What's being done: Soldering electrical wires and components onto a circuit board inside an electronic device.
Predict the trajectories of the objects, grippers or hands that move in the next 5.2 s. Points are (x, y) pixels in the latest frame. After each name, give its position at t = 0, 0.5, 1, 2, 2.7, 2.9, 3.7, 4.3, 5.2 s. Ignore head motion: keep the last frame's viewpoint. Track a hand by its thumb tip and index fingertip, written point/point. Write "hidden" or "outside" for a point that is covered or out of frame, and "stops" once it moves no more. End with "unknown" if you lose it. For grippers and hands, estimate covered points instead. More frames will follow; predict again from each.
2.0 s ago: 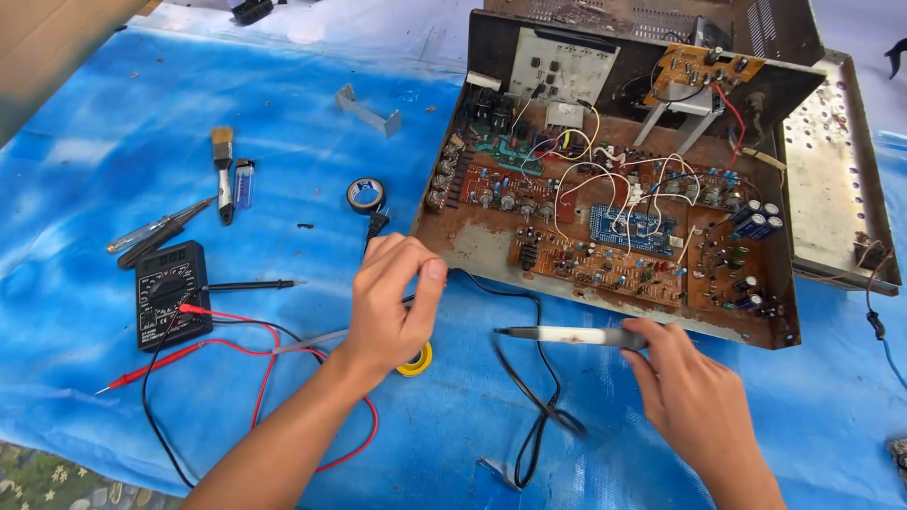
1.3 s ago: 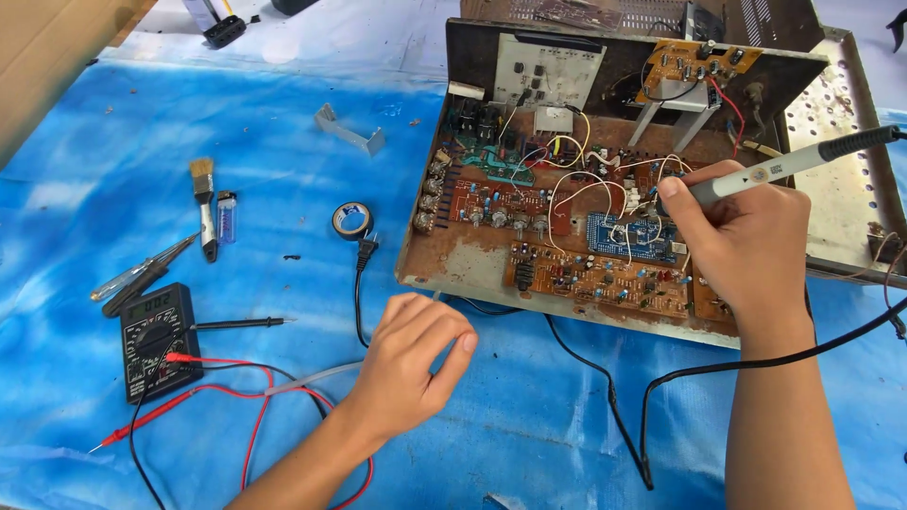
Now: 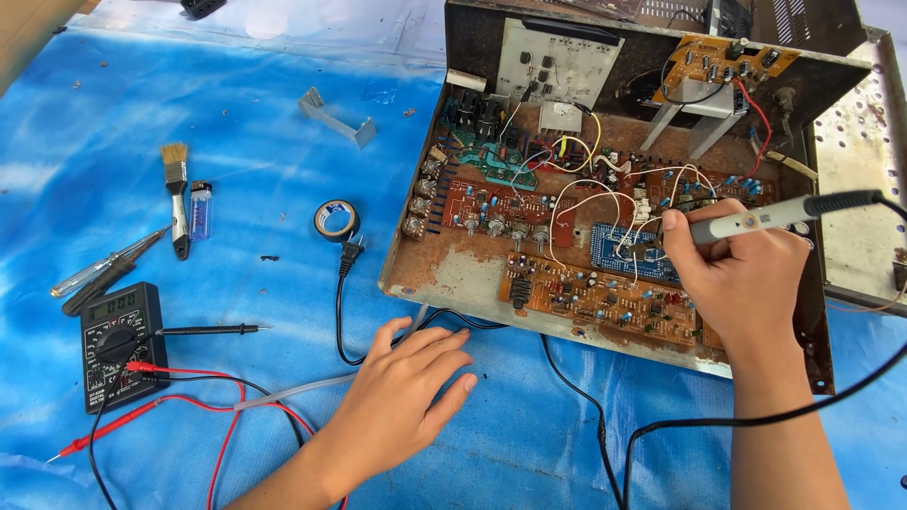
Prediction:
white and grey soldering iron: (713, 228) (694, 233) (734, 224) (727, 223) (732, 222) (730, 221) (731, 221) (727, 223) (700, 229)
right hand: (672, 212)/(684, 251) (657, 216)/(683, 278) (696, 209)/(726, 275) (692, 210)/(711, 264) (697, 209)/(726, 270) (694, 210)/(725, 272) (697, 208)/(723, 267) (695, 208)/(711, 262) (664, 212)/(675, 256)

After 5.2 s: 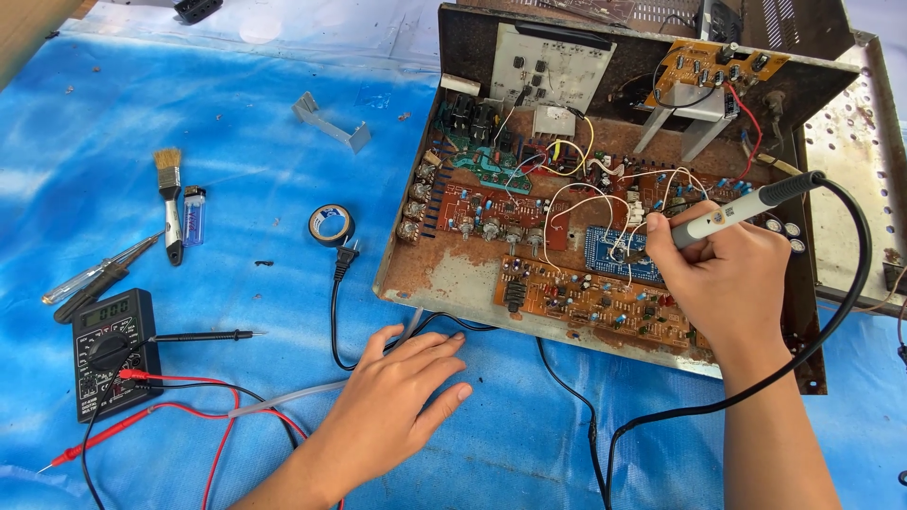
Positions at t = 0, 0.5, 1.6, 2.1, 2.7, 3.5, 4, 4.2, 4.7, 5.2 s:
white and grey soldering iron: (692, 231) (686, 228) (686, 238) (750, 230) (760, 249) (820, 267) (813, 259) (809, 261) (774, 385) (597, 495)
right hand: (656, 215)/(668, 257) (644, 221)/(681, 283) (653, 229)/(671, 262) (709, 225)/(740, 274) (709, 252)/(729, 259) (764, 265)/(771, 267) (755, 248)/(768, 254) (751, 250)/(766, 255) (770, 446)/(700, 412) outside/(514, 495)

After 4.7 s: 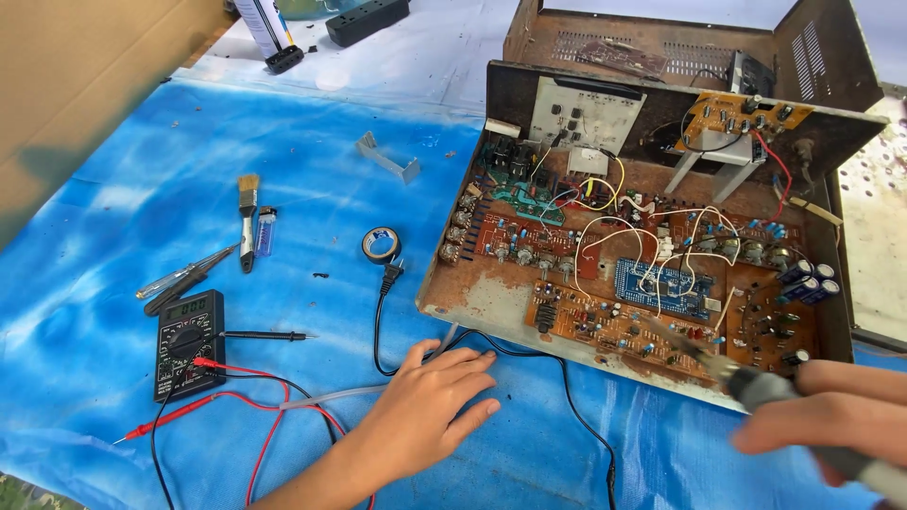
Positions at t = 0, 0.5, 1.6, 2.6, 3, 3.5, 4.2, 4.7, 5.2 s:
white and grey soldering iron: (808, 422) (613, 476) (874, 354) outside outside outside outside (761, 401) (616, 478)
left hand: (498, 407)/(497, 386) (500, 406)/(493, 397) (497, 406)/(494, 381) (522, 444)/(498, 442) (511, 432)/(509, 427) (500, 423)/(504, 416) (494, 411)/(496, 414) (501, 431)/(498, 434) (511, 452)/(503, 445)
right hand: (804, 485)/(730, 445) outside/(537, 481) outside/(751, 322) outside/(706, 462) outside outside outside (704, 398)/(661, 356) (583, 453)/(534, 427)

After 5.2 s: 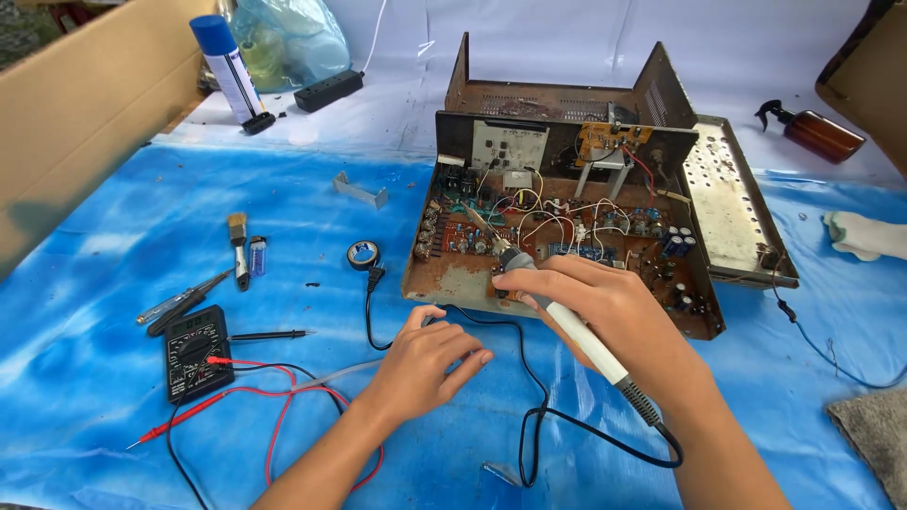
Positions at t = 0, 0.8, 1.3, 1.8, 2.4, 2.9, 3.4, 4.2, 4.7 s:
white and grey soldering iron: (550, 305) (652, 389) (711, 396) (718, 393) (729, 392) (738, 400) (723, 389) (722, 398) (696, 390)
right hand: (531, 301)/(499, 280) (631, 395)/(634, 366) (679, 387)/(687, 363) (684, 385)/(689, 363) (718, 410)/(713, 375) (711, 406)/(697, 393) (693, 399)/(679, 399) (698, 414)/(668, 405) (674, 411)/(653, 406)

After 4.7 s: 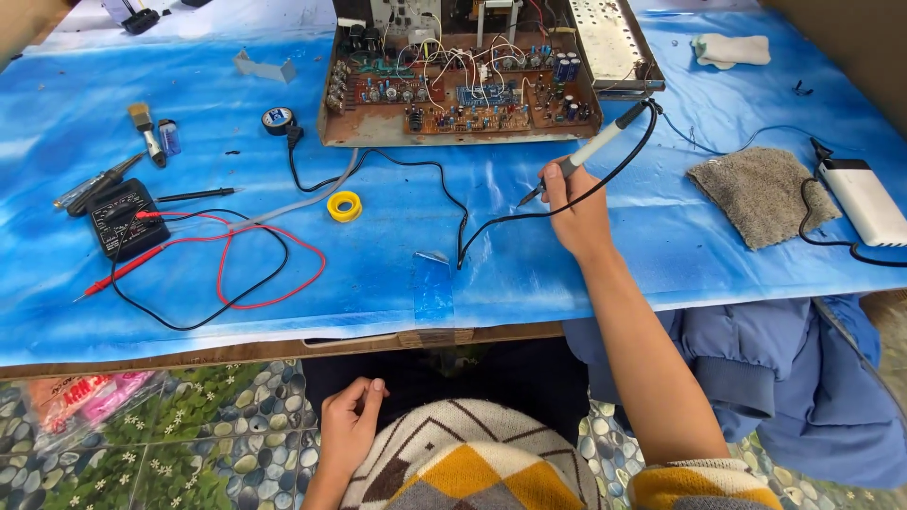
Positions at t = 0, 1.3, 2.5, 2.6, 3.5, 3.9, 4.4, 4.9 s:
white and grey soldering iron: (575, 160) (540, 178) (548, 166) stops
short thin piece of wire: hidden hidden (524, 84) (509, 75) (512, 93) (516, 93) (512, 102) (502, 109)
left hand: (378, 383)/(386, 401) (536, 111)/(525, 145) (516, 73)/(513, 36) (499, 72)/(498, 55) (501, 80)/(484, 90) (505, 77)/(502, 81) (503, 81)/(496, 89) (495, 86)/(487, 87)
right hand: (553, 164)/(542, 177) (550, 124)/(537, 90) (540, 79)/(539, 80) (521, 90)/(522, 88) (523, 115)/(529, 111) (529, 110)/(531, 106) (524, 119)/(525, 116) (516, 125)/(517, 123)

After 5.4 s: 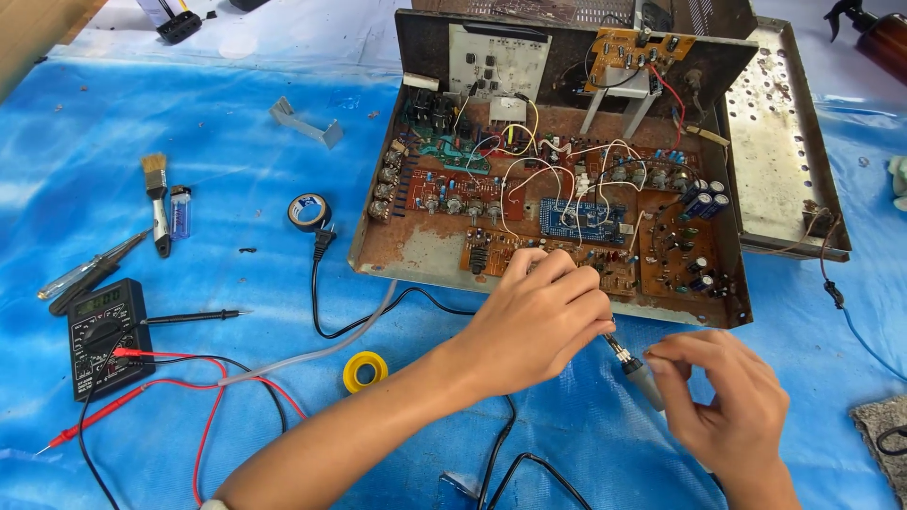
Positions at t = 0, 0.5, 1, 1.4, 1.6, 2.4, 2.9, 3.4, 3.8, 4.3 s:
short thin piece of wire: (632, 347) (641, 326) (634, 330) (630, 334) (632, 337) (629, 339) (637, 353) (650, 337) (637, 348) (637, 342)
left hand: (612, 322)/(594, 317) (615, 303)/(618, 310) (624, 322)/(616, 324) (618, 321)/(612, 318) (621, 326)/(612, 324) (616, 328)/(597, 337) (627, 350)/(605, 359) (626, 349)/(657, 304) (631, 370)/(647, 342) (636, 352)/(638, 338)
right hand: (650, 354)/(654, 357) (677, 336)/(666, 344) (655, 338)/(635, 343) (645, 343)/(629, 343) (645, 347)/(629, 343) (644, 346)/(640, 336) (650, 351)/(648, 351) (665, 335)/(657, 354) (641, 350)/(642, 371) (633, 352)/(624, 358)

